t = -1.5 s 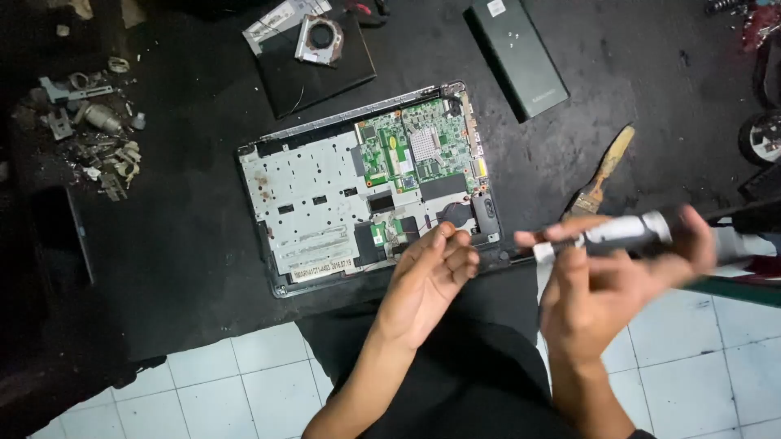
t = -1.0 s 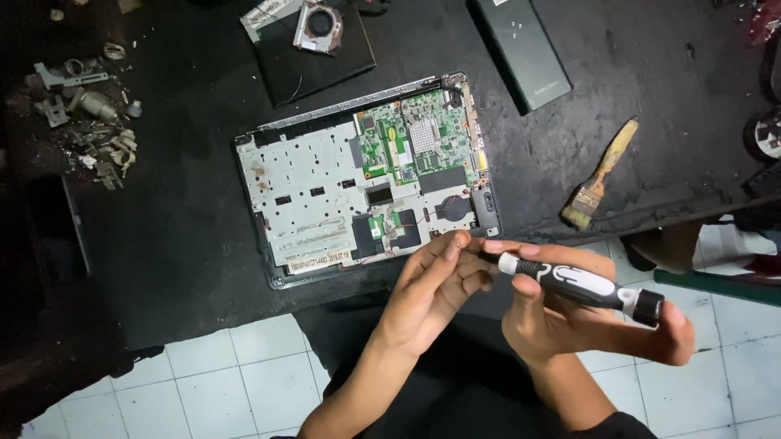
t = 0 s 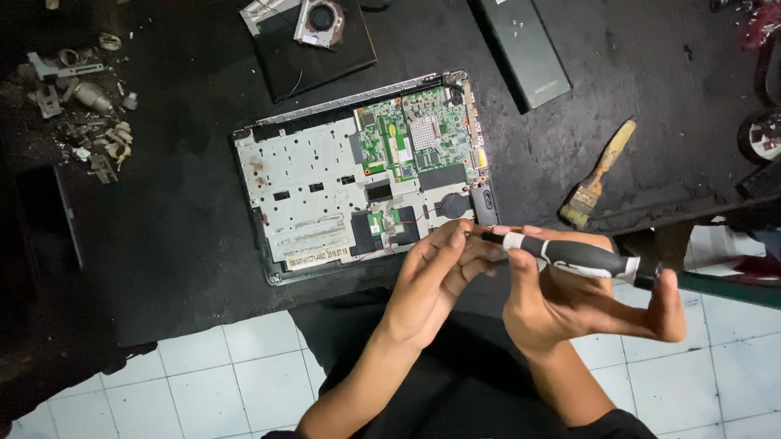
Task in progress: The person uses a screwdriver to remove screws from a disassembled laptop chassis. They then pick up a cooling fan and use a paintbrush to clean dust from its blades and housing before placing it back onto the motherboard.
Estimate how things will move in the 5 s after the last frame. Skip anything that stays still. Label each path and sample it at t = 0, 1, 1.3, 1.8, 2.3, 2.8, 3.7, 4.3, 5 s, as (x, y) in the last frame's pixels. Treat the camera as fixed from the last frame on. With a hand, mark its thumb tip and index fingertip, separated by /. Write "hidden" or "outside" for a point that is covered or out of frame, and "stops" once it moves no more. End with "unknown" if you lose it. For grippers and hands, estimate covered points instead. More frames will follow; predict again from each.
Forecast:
black and white screwdriver: (564, 255) (530, 172) (510, 171) (509, 180) (514, 167) (495, 169) (507, 176) (505, 172) (552, 141)
left hand: (463, 238)/(479, 230) (477, 255)/(484, 206) (476, 254)/(485, 205) (476, 253)/(488, 204) (480, 248)/(489, 205) stops
right hand: (526, 237)/(653, 278) (509, 176)/(564, 169) (494, 187)/(540, 162) (493, 184)/(532, 179) (498, 179)/(532, 160) (489, 182)/(512, 164) (488, 179)/(524, 175) (493, 180)/(522, 166) (526, 147)/(586, 128)

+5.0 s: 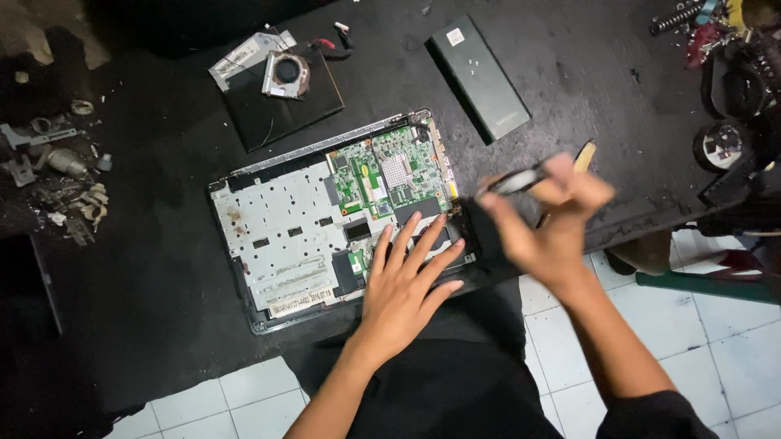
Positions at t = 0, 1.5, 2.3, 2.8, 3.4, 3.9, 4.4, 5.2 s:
black and white screwdriver: (515, 182) (612, 267) (601, 351) (597, 345) (592, 344) (530, 321) (376, 289) (345, 294)
left hand: (463, 283)/(464, 243) (453, 280)/(469, 256) (478, 306)/(469, 295) (477, 305)/(471, 295) (475, 305)/(472, 294) (452, 297)/(451, 283) (305, 272)/(304, 248) (317, 267)/(317, 244)
right hand: (493, 186)/(543, 172) (557, 260)/(695, 259) (531, 339)/(534, 312) (524, 330)/(526, 312) (521, 328)/(520, 304) (487, 324)/(590, 358) (364, 297)/(384, 286) (357, 307)/(363, 284)

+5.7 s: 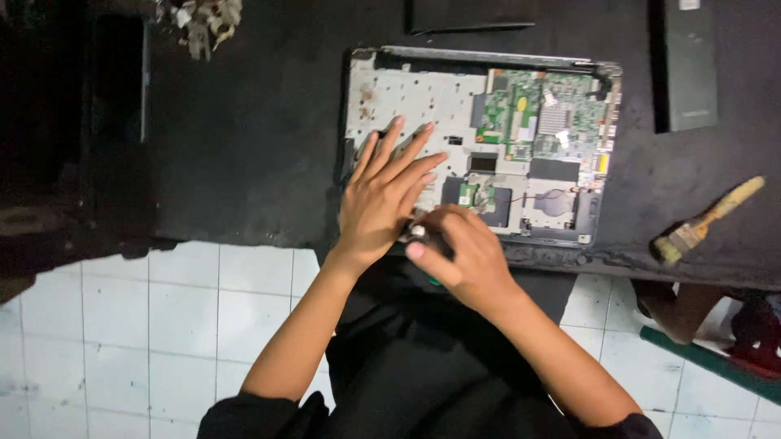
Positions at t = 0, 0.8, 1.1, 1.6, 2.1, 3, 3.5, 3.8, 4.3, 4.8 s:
black and white screwdriver: (419, 234) (426, 222) (425, 219) (423, 222) (422, 219) (417, 228) (422, 224) (417, 229) (414, 217) (414, 222)
right hand: (419, 239)/(412, 239) (439, 233)/(415, 220) (421, 229)/(420, 206) (418, 236)/(414, 224) (410, 238)/(409, 220) (433, 229)/(408, 225) (431, 227)/(415, 223) (429, 228)/(401, 235) (431, 222)/(414, 217) (431, 228)/(403, 226)

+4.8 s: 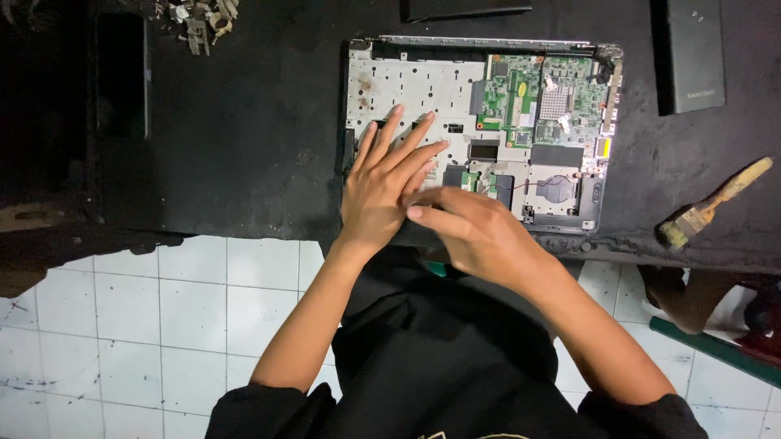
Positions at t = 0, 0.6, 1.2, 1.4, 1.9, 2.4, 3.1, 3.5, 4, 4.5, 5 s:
black and white screwdriver: (415, 210) (425, 208) (420, 215) (425, 208) (420, 219) (419, 214) (421, 217) (421, 214) (441, 201) (470, 186) (457, 196)
left hand: (435, 170)/(448, 144) (434, 168)/(447, 144) (435, 172)/(447, 146) (432, 170)/(449, 146) (434, 171)/(446, 145) (434, 175)/(449, 147) (400, 221)/(394, 164) (396, 214)/(394, 167) (394, 215)/(398, 172) (405, 214)/(400, 173) (403, 209)/(400, 175)
right hand: (433, 216)/(404, 213) (435, 218)/(428, 207) (434, 217)/(416, 220) (416, 219)/(418, 204) (426, 218)/(407, 220) (417, 219)/(407, 211) (427, 221)/(413, 204) (417, 227)/(418, 209) (433, 219)/(455, 184) (435, 215)/(478, 178) (445, 219)/(482, 188)

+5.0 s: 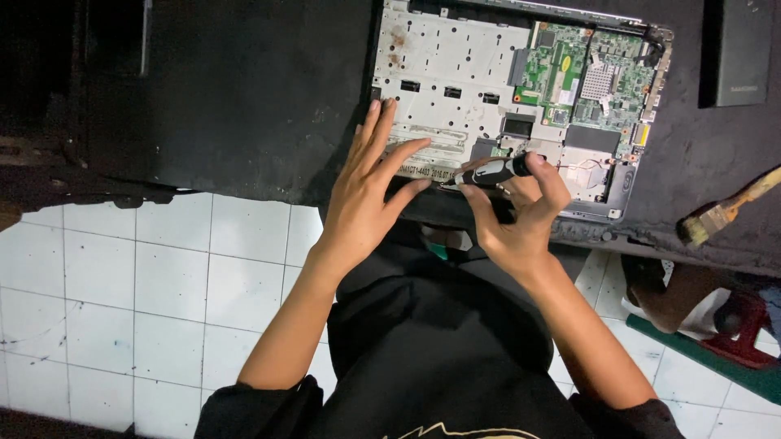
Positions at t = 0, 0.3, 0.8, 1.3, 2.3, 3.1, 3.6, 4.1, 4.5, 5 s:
black and white screwdriver: (487, 172) (472, 182) (458, 186) (458, 180) (453, 189) (434, 197) (436, 194) (441, 188) stops
left hand: (428, 180)/(431, 143) (430, 181)/(430, 145) (430, 181)/(430, 144) (428, 183)/(429, 143) (430, 181)/(429, 143) (430, 177)/(440, 139) (433, 177)/(445, 148) (440, 177)/(446, 147) (445, 177)/(449, 146) (452, 180)/(448, 146)
right hand: (468, 196)/(519, 164) (466, 199)/(505, 162) (443, 200)/(462, 162) (441, 197)/(465, 156) (439, 203)/(457, 180) (427, 202)/(437, 191) (426, 201)/(458, 195) (461, 190)/(452, 187) (455, 189)/(443, 184) (462, 187)/(451, 183)

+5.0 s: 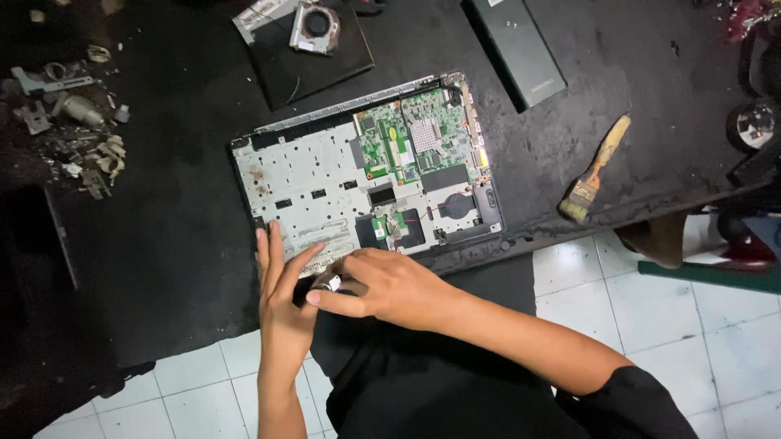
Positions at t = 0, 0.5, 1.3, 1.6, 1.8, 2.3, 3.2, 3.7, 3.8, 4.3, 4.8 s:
black and white screwdriver: (328, 285) (318, 284) (584, 139) (569, 146) (545, 147) stops
silver laptop cooling fan: (315, 28) (315, 28) (315, 28) (313, 27) (314, 26) (401, 135) (439, 194) stops
wooden-handled paintbrush: (594, 171) (594, 171) (594, 171) (594, 171) (594, 171) (593, 169) (516, 222) (502, 221) (511, 220) stops
left hand: (322, 284)/(324, 245) (321, 281)/(324, 245) (316, 101)/(309, 69) (333, 46)/(289, 21) (333, 48)/(294, 20) (405, 129)/(411, 117) (451, 222)/(437, 173) (448, 224)/(433, 175) (453, 223)/(440, 171) (450, 222)/(439, 173) (448, 225)/(436, 178)
right hand: (351, 272)/(311, 294) (364, 276)/(305, 289) (573, 163)/(644, 115) (554, 167)/(596, 121) (587, 153)/(615, 142) (589, 152)/(614, 179) (512, 217)/(499, 212) (500, 221)/(488, 212) (513, 219)/(497, 206) (511, 218)/(492, 217) (517, 216)/(496, 216)

